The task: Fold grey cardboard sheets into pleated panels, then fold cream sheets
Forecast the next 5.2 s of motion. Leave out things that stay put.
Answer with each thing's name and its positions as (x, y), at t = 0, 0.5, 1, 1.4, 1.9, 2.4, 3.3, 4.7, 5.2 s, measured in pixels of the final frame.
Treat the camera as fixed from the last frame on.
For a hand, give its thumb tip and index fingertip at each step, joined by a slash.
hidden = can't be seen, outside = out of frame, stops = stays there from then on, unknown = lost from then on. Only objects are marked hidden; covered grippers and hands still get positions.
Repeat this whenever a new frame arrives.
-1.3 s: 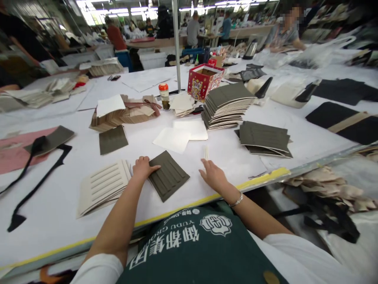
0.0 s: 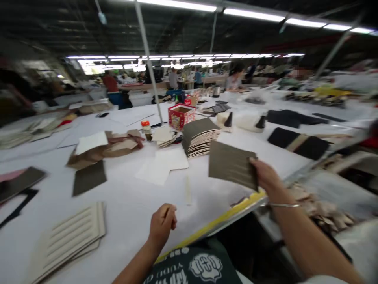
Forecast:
grey ribbed panel: (233, 166) (244, 161) stops
cream ribbed sheet: (68, 241) (68, 241) (61, 243) (137, 222) (137, 239) hidden hidden hidden hidden
grey sheet with white backing: (154, 171) (154, 171) (154, 171) (153, 167) (163, 209) (154, 205) (159, 209) (159, 213) (159, 213)
left hand: (173, 206)/(176, 213) (98, 245)/(88, 231) (82, 237)/(87, 229) (154, 232)/(158, 218) (144, 213)/(150, 200) (147, 217)/(144, 206) (148, 219)/(145, 213) (144, 234)/(141, 227) (143, 236)/(139, 233)

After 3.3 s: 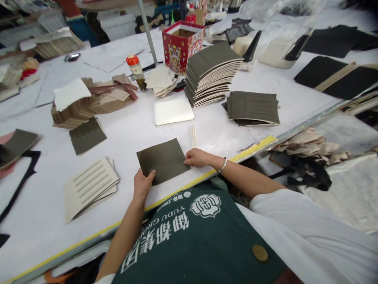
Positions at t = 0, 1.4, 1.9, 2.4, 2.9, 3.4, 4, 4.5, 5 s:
left hand: (154, 170)/(150, 165) (152, 181)/(148, 176) (151, 182)/(147, 181) (150, 183)/(143, 170) (187, 180)/(187, 171) (187, 172)/(187, 169) (185, 165)/(183, 166) (183, 163)/(182, 161) (183, 163)/(183, 160)
right hand: (185, 163)/(189, 165) (184, 166)/(189, 168) (184, 166)/(190, 168) (184, 165)/(188, 167) (185, 164)/(189, 166) (181, 154)/(184, 155) (179, 149)/(180, 150) (179, 147)/(180, 148) (176, 143)/(179, 143)

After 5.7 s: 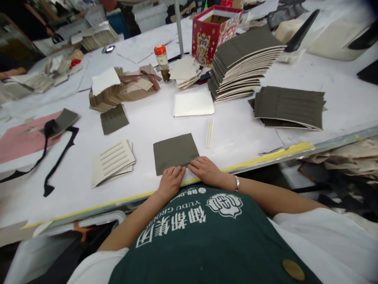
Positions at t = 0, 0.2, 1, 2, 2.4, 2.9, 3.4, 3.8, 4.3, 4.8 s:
cream plastic creasing tool: (210, 133) (210, 133) (210, 133) (210, 133) (210, 133) (210, 133) (210, 133) (210, 133) (204, 136) (185, 125)
left hand: (179, 177)/(185, 169) (166, 181)/(172, 172) (172, 164)/(168, 161) (172, 150)/(172, 146) (166, 148)/(167, 143) (164, 149)/(164, 143) (163, 148)/(160, 142) (168, 146)/(166, 140) (169, 158)/(161, 147) (170, 156)/(161, 147)
right hand: (193, 170)/(191, 169) (197, 170)/(191, 167) (185, 164)/(184, 158) (179, 148)/(177, 146) (178, 144)/(176, 141) (178, 144)/(176, 141) (191, 138)/(187, 135) (198, 159)/(192, 154) (203, 136)/(205, 134) (181, 120)/(184, 126)

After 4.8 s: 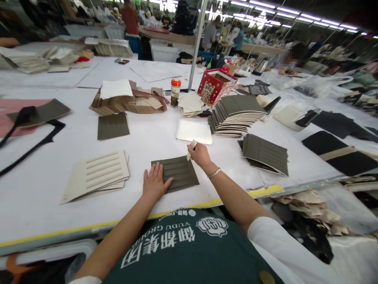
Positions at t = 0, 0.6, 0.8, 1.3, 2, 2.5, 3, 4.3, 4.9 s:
cream plastic creasing tool: (191, 150) (181, 164) (163, 158) (177, 189) (222, 175) (178, 147) (181, 144) (153, 126) (178, 151)
grey sheet with white backing: (174, 174) (175, 175) (173, 176) (174, 175) (165, 167) (165, 165) (166, 165) (163, 168) (165, 168)
left hand: (171, 177)/(161, 165) (155, 175)/(156, 166) (156, 176)/(157, 166) (155, 176)/(157, 166) (173, 196)/(184, 190) (175, 182)/(178, 174) (175, 183)/(178, 174) (167, 191)/(174, 183) (173, 186)/(164, 169)
right hand: (189, 145)/(190, 151) (179, 163)/(179, 166) (162, 155)/(162, 159) (174, 188)/(175, 192) (214, 173)/(212, 172) (176, 149)/(175, 151) (177, 146)/(178, 149) (155, 130)/(160, 131) (176, 152)/(176, 156)

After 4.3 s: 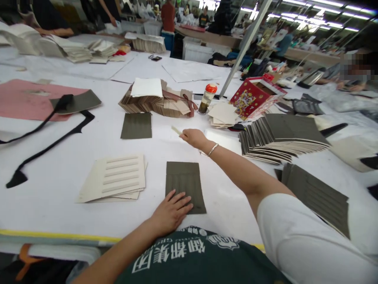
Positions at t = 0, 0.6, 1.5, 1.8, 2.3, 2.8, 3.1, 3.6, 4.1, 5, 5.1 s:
cream plastic creasing tool: (179, 133) (204, 170) (197, 166) (195, 177) (190, 169) (190, 176) (191, 180) (184, 171) (179, 171) (236, 205) (238, 198)
left hand: (184, 214)/(193, 206) (191, 208)/(183, 185) (191, 209)/(184, 186) (191, 209)/(184, 186) (180, 208)/(177, 185) (180, 210)/(175, 184) (180, 210)/(172, 180) (173, 210)/(171, 179) (173, 211)/(169, 178) (172, 205)/(170, 178) (180, 208)/(179, 185)
right hand: (181, 138)/(185, 139) (202, 171)/(200, 174) (195, 170)/(194, 176) (192, 177)/(191, 183) (188, 173)/(187, 176) unknown

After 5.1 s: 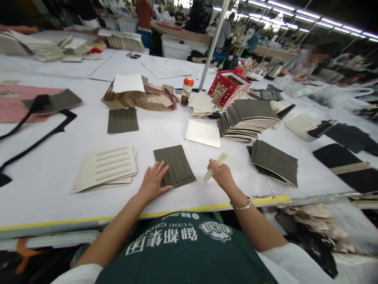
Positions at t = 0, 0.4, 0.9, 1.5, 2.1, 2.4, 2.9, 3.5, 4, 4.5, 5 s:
cream plastic creasing tool: (215, 167) (197, 172) (192, 160) (187, 146) (188, 154) (217, 181) (227, 174) (230, 169) (232, 165) (236, 166) (236, 166)
grey sheet with white backing: (174, 166) (177, 166) (181, 168) (190, 171) (191, 171) (191, 172) (242, 186) (268, 167) (282, 157) stops
cream ribbed sheet: (105, 167) (105, 167) (105, 167) (105, 167) (105, 167) (105, 167) (105, 167) (105, 167) (108, 167) (115, 133) (183, 174)
left hand: (170, 185)/(168, 167) (177, 187)/(178, 174) (179, 188)/(180, 175) (183, 188)/(183, 178) (183, 186)/(184, 175) (173, 154)/(166, 148) (196, 156)/(191, 162) (215, 169)/(214, 159) (123, 178)/(117, 166) (119, 158)/(118, 142) (190, 172)/(192, 163)
right hand: (210, 159)/(208, 169) (194, 167)/(193, 173) unknown

